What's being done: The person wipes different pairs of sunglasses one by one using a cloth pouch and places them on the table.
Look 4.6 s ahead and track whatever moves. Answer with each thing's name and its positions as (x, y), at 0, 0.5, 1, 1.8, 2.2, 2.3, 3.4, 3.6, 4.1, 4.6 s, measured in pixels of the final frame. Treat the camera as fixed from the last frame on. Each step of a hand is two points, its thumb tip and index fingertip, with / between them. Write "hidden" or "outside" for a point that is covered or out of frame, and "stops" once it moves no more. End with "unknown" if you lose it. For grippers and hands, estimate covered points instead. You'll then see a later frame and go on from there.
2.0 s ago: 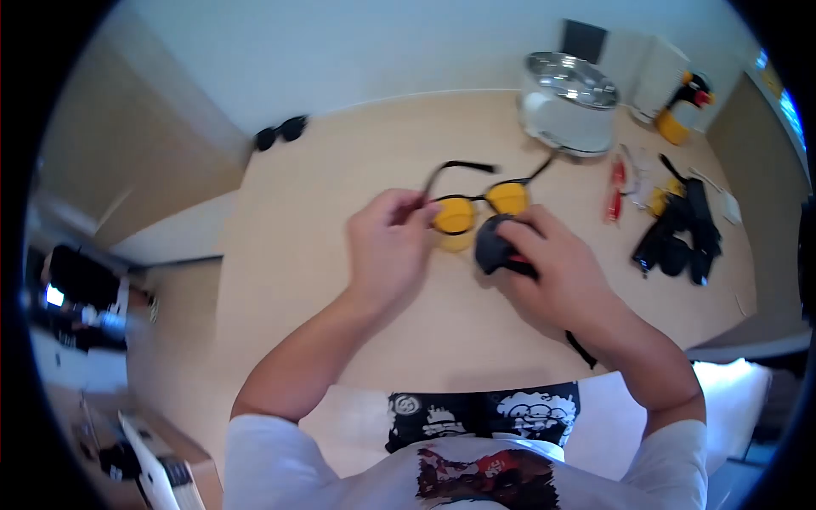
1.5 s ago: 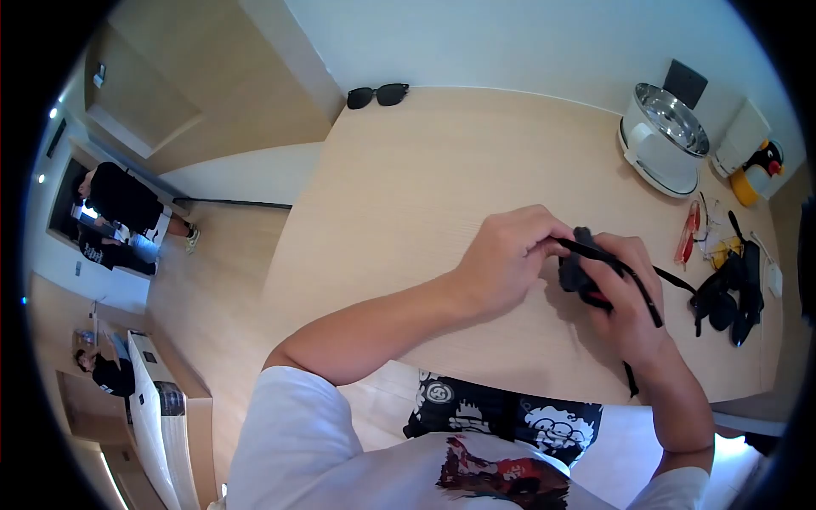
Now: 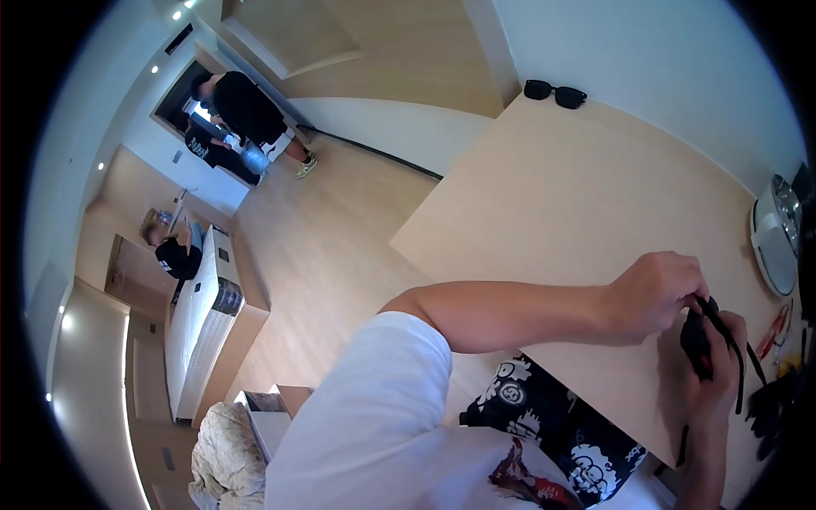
yellow-lens sunglasses with black frame: (710, 310) (713, 312) (721, 234) (738, 283) (743, 289) (741, 287) (743, 291) (741, 299) (740, 288) (739, 297)
dark gray and red cloth pouch: (697, 342) (714, 335) (721, 322) (747, 331) (744, 330) (753, 326) (783, 320) (769, 327) (744, 324) (749, 323)
left hand: (688, 303)/(695, 299) (690, 308)/(700, 304) (683, 223)/(686, 224) (697, 259)/(702, 272) (703, 265)/(705, 278) (701, 263)/(705, 276) (701, 263)/(709, 273) (703, 270)/(707, 281) (702, 280)/(701, 296) (702, 293)/(701, 304)
right hand: (700, 357)/(710, 318) (707, 347)/(718, 312) (703, 340)/(728, 307) (728, 350)/(761, 314) (724, 351)/(757, 314) (736, 346)/(768, 309) (770, 326)/(796, 301) (755, 334)/(784, 305) (726, 341)/(755, 307) (731, 333)/(760, 302)

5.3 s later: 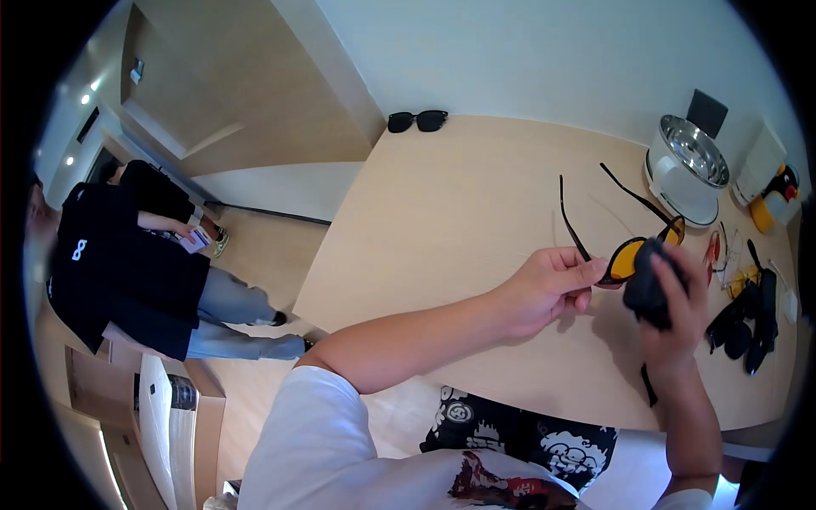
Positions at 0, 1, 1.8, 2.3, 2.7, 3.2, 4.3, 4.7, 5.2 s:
yellow-lens sunglasses with black frame: (648, 245) (650, 242) (647, 235) (646, 249) (632, 224) (624, 243) (633, 270) (644, 270) (645, 274)
dark gray and red cloth pouch: (651, 284) (644, 289) (657, 277) (655, 281) (651, 288) (685, 280) (672, 271) (635, 298) (628, 306)
left hand: (596, 258)/(598, 273) (595, 253)/(598, 267) (590, 249)/(591, 260) (599, 265)/(594, 274) (580, 244)/(581, 253) (579, 240)/(576, 237) (583, 295)/(591, 289) (589, 293)/(598, 291) (585, 302)/(594, 292)
right hand: (643, 299)/(654, 257) (636, 310)/(641, 264) (644, 298)/(656, 251) (654, 297)/(653, 254) (653, 306)/(653, 275) (669, 288)/(686, 249) (661, 279)/(671, 252) (617, 316)/(627, 279) (618, 313)/(625, 283)

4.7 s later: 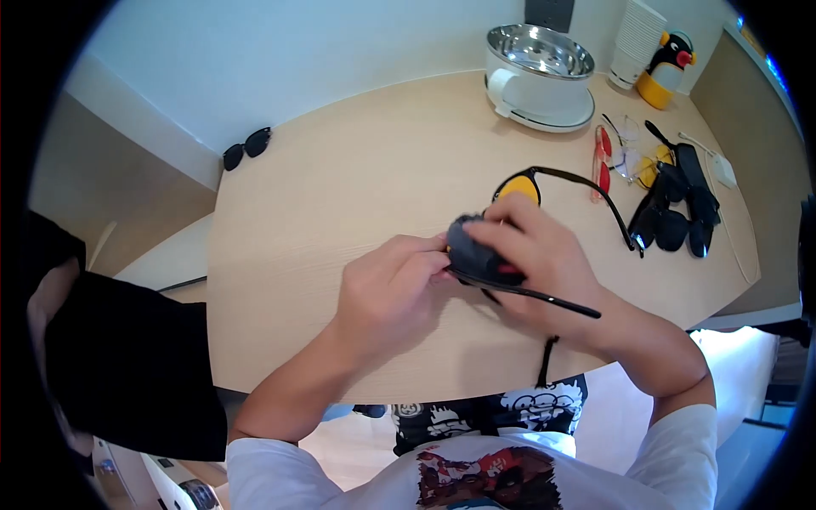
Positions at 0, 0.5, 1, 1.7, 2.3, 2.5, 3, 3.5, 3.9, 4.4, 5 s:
yellow-lens sunglasses with black frame: (497, 210) (497, 214) (459, 178) (478, 197) (489, 204) (486, 203) (493, 217) (488, 228) (497, 250) (477, 167) (326, 125)
dark gray and red cloth pouch: (483, 255) (487, 259) (513, 249) (581, 199) stops
left hand: (439, 262)/(441, 260) (434, 277)/(432, 265) (394, 226)/(398, 218) (403, 216)/(403, 214) (407, 218)/(423, 206) (393, 215)/(424, 200) (426, 223)/(438, 206) (428, 228)/(440, 220) (443, 237)/(461, 252) (444, 250)/(452, 260) (425, 245)/(421, 254)
right hand: (483, 275)/(474, 232) (483, 271)/(471, 237) (518, 257)/(505, 226) (539, 195)/(530, 135) (548, 161)/(540, 164) (547, 165)/(540, 168) (544, 186)/(541, 180) (564, 240)/(535, 193) (488, 322)/(483, 211) (461, 183)/(447, 155) (329, 127)/(327, 124)

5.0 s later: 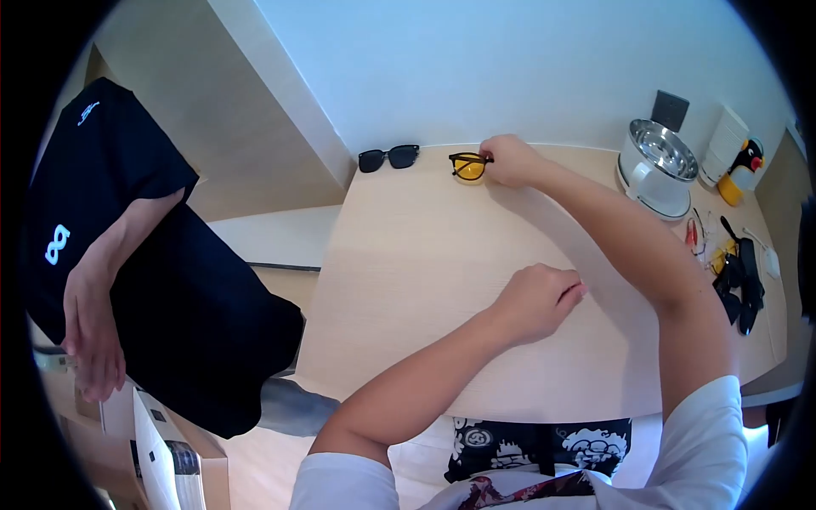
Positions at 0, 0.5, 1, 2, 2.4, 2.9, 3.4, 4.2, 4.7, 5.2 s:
yellow-lens sunglasses with black frame: (482, 163) (445, 151) (447, 149) (455, 148) stops
red-lens sunglasses with thin metal frame: (691, 235) (691, 235) (691, 235) (691, 235) (696, 240) (737, 223) (627, 284) (622, 309) (616, 288) (605, 265)
left hand: (580, 289)/(571, 296) (572, 291)/(571, 293) (570, 285)/(565, 290) (568, 268)/(569, 270) (569, 261)/(570, 263) (574, 271)/(578, 258) (592, 302)/(608, 275) (588, 302)/(588, 307) (578, 267)/(575, 267) (561, 245)/(561, 253)
right hand: (491, 167)/(487, 163) (452, 156)/(452, 143) (455, 150)/(458, 141) (714, 240)/(714, 248) (694, 238)/(699, 246) (728, 214)/(727, 213) (637, 275)/(634, 293) (635, 276)/(632, 298) (645, 264)/(637, 276) (662, 263)/(648, 260)

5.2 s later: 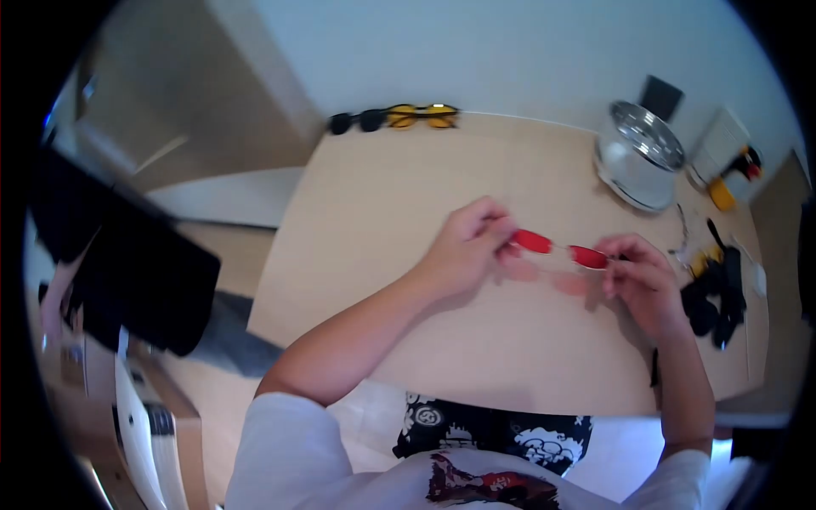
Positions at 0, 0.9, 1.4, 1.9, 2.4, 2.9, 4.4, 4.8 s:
red-lens sunglasses with thin metal frame: (560, 249) (579, 261) (586, 260) (565, 240) (552, 241) (572, 259) stops
left hand: (511, 221)/(511, 229) (524, 248)/(524, 250) (531, 251)/(531, 260) (521, 254)/(521, 248) (521, 260)/(521, 256) (531, 272)/(529, 268) (533, 263)/(520, 261) (524, 248)/(528, 250)
right hand: (627, 256)/(611, 250) (635, 253)/(634, 255) (643, 250)/(639, 253) (633, 245)/(632, 244) (625, 256)/(632, 234) (626, 245)/(623, 239) (629, 248)/(626, 260) (627, 254)/(626, 254)

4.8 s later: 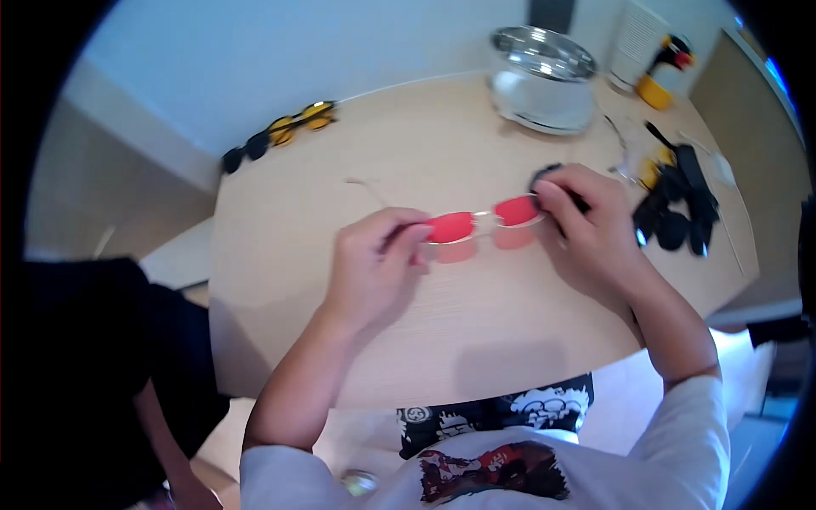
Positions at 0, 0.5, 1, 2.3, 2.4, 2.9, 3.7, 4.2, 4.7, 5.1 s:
dark gray and red cloth pouch: (558, 194) (551, 195) (529, 228) (527, 207) (525, 214) (535, 204) (527, 219) (527, 212) (536, 218) (511, 253)
red-lens sunglasses with thin metal frame: (483, 217) (455, 202) (474, 213) (474, 238) (470, 236) (472, 236) (475, 252) (472, 232) (481, 191) (488, 196)
left hand: (421, 226)/(428, 225) (403, 211)/(403, 217) (435, 236)/(431, 239) (435, 267)/(435, 260) (436, 266)/(435, 259) (433, 265)/(439, 259) (434, 269)/(444, 267) (447, 269)/(441, 263) (432, 250)/(438, 250) (423, 245)/(437, 246)
right hand: (547, 192)/(548, 191) (562, 221)/(562, 182) (534, 243)/(527, 201) (544, 215)/(518, 180) (541, 220)/(515, 186) (547, 214)/(523, 179) (541, 223)/(527, 192) (536, 229)/(515, 189) (537, 235)/(531, 189) (509, 277)/(503, 233)

